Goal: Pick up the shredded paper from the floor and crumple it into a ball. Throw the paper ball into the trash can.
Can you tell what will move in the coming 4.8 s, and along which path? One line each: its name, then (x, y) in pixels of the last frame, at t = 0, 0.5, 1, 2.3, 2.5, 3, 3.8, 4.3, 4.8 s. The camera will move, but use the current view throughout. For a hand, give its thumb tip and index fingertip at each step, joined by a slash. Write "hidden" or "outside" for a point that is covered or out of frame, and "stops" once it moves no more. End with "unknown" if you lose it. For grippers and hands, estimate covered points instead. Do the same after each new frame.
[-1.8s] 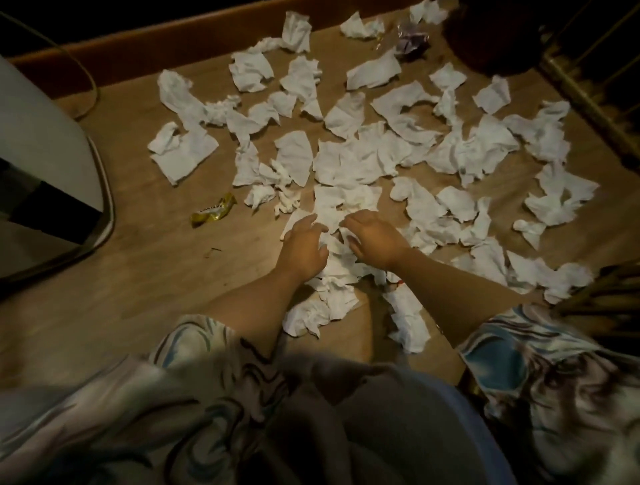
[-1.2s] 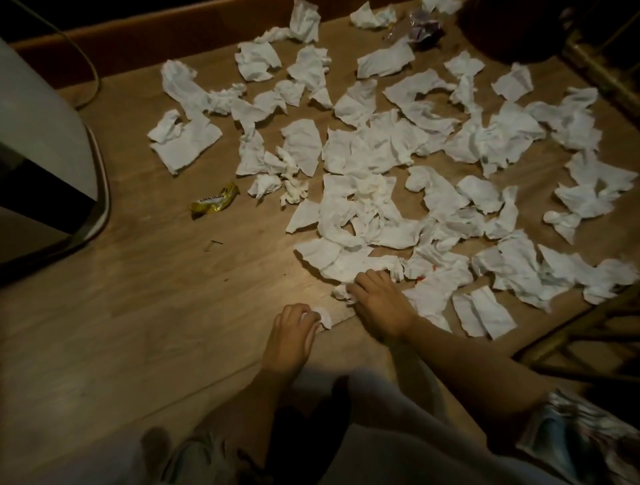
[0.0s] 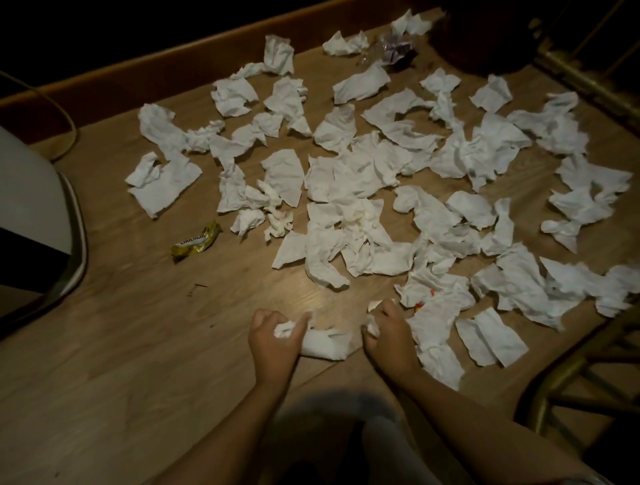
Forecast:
wad of white paper scraps: (310, 339) (309, 252) (319, 328) (288, 192) (262, 66) hidden outside outside outside
wad of white paper scraps: (372, 322) (395, 256) (360, 302) (389, 172) (424, 53) hidden outside outside outside
left hand: (306, 317)/(294, 328) (333, 229)/(307, 221) (330, 326)/(323, 316) (291, 151)/(287, 144) outside unknown
right hand: (366, 328)/(369, 320) (382, 256)/(376, 272) (349, 315)/(360, 289) (363, 132)/(373, 90) outside unknown

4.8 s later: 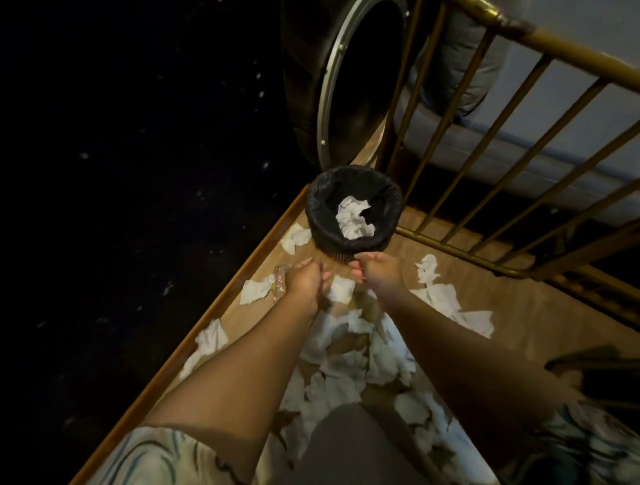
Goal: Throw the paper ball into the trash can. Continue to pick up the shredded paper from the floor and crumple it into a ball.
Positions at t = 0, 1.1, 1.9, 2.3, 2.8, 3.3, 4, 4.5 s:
wad of white paper scraps: (265, 444) (265, 444) (265, 444) (265, 444) outside (266, 447) (268, 472) (266, 470)
left hand: (319, 260)/(327, 262) (255, 459)/(261, 459) outside outside outside outside outside outside
right hand: (360, 258)/(354, 259) (268, 460)/(267, 465) outside/(253, 475) outside outside outside/(250, 478) outside outside

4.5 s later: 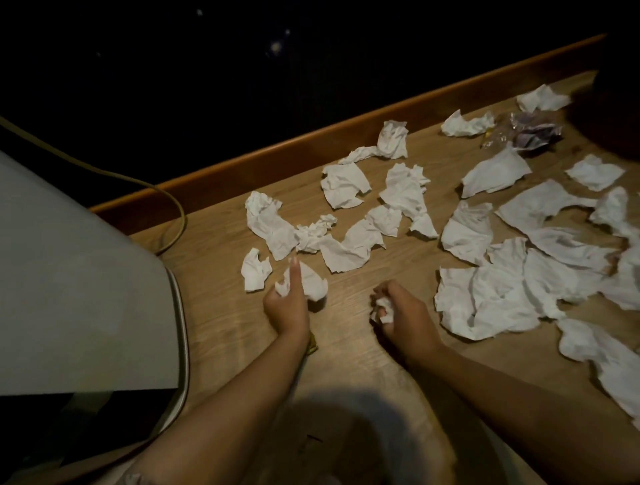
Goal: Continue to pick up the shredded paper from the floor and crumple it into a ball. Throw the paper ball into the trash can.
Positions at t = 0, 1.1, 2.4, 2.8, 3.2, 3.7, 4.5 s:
wad of white paper scraps: (300, 282) (327, 298) (283, 203) (346, 85) outside outside outside
wad of white paper scraps: (383, 310) (382, 292) (351, 189) (388, 86) outside outside outside
yellow candy wrapper: (311, 345) (344, 298) hidden hidden hidden outside hidden
left hand: (296, 260)/(301, 280) (368, 302)/(360, 283) (293, 202)/(288, 202) (351, 98)/(346, 90) outside/(510, 23) outside (535, 14)/(533, 21)
right hand: (376, 313)/(374, 292) (361, 297)/(358, 248) (352, 200)/(337, 176) (368, 97)/(373, 96) outside outside outside

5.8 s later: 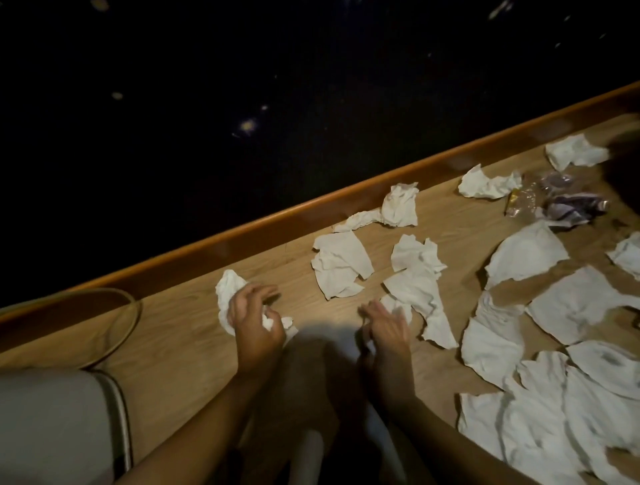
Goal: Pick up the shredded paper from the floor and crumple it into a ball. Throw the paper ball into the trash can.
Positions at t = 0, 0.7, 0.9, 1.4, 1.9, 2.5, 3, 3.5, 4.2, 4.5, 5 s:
wad of white paper scraps: (250, 308) (272, 313) (243, 291) (296, 309) (330, 277) (336, 267) (317, 305) (345, 249) (605, 80) outside outside
wad of white paper scraps: (380, 325) (379, 316) (401, 299) (401, 319) (421, 271) (391, 271) (339, 280) (394, 232) outside outside outside
left hand: (270, 308)/(274, 289) (284, 305)/(281, 291) (257, 293)/(255, 278) (314, 305)/(309, 294) (340, 275)/(342, 255) (338, 289)/(322, 254) (325, 314)/(317, 274) (336, 238)/(352, 231) outside outside outside
right hand: (362, 338)/(356, 314) (366, 329)/(365, 315) (407, 308)/(397, 287) (404, 330)/(413, 321) (424, 276)/(418, 254) (399, 274)/(406, 261) (331, 282)/(337, 275) (389, 227)/(388, 225) outside outside outside

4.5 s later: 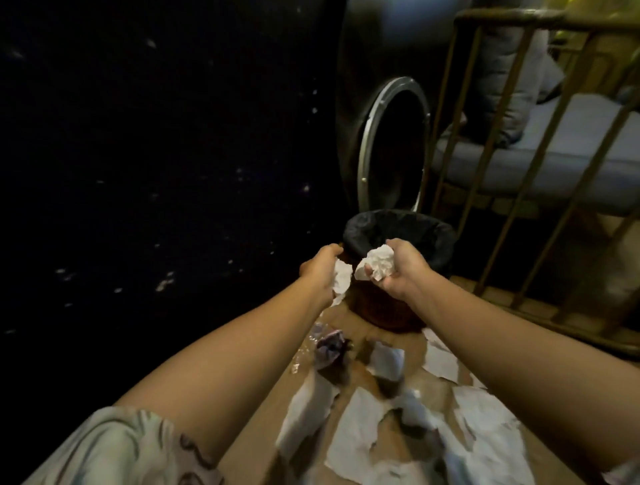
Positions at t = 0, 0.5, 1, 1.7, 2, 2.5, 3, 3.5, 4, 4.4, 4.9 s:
wad of white paper scraps: (340, 279) (395, 236) (390, 254) (390, 254) (390, 254) (390, 254) (390, 254) (390, 254) hidden hidden hidden
wad of white paper scraps: (377, 263) (421, 232) (396, 254) (396, 254) (396, 254) (396, 254) (396, 254) (396, 254) hidden hidden hidden
wad of white paper scraps: (189, 420) (189, 420) (189, 420) (189, 420) (192, 413) (212, 426) (245, 395) (295, 418) (301, 430) (330, 456) outside
wad of white paper scraps: (269, 353) (269, 353) (269, 353) (269, 353) (260, 355) (268, 373) (283, 398) outside outside outside outside
left hand: (344, 252)/(344, 261) (400, 203)/(371, 223) (379, 244)/(377, 248) (221, 349)/(216, 352) (195, 425)/(178, 417) (221, 426)/(206, 432) (236, 396)/(246, 386) (311, 425)/(300, 421) (311, 441)/(310, 436) (346, 467)/(346, 450) outside
right hand: (383, 243)/(376, 248) (436, 215)/(415, 215) (413, 237)/(402, 238) (275, 292)/(270, 303) (242, 352)/(257, 344) (244, 376)/(262, 351) (266, 390)/(270, 384) (312, 457)/(306, 463) (307, 466)/(312, 462) (368, 481)/(364, 462) outside

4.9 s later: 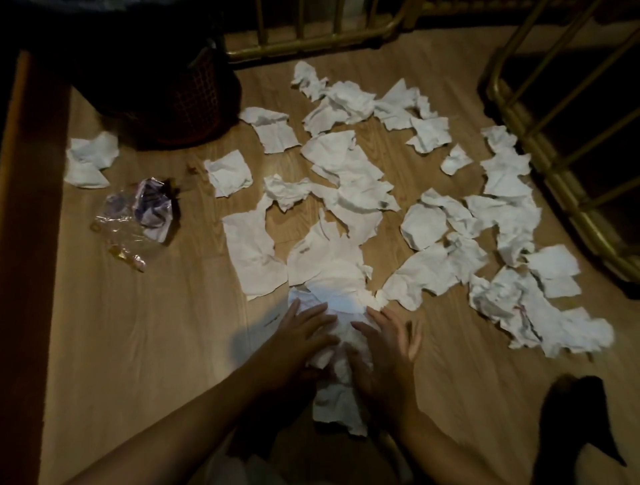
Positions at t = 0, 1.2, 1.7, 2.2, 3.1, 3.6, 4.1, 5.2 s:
wad of white paper scraps: (320, 355) (249, 288) (299, 329) (228, 307) outside outside outside outside
wad of white paper scraps: (362, 350) (375, 283) (368, 336) (320, 280) outside outside outside outside
left hand: (330, 368)/(340, 337) (259, 284)/(257, 275) (282, 349)/(294, 319) (239, 301)/(239, 279) outside unknown
right hand: (351, 342)/(354, 320) (381, 278)/(368, 258) (365, 342)/(368, 332) (308, 305)/(312, 266) outside unknown

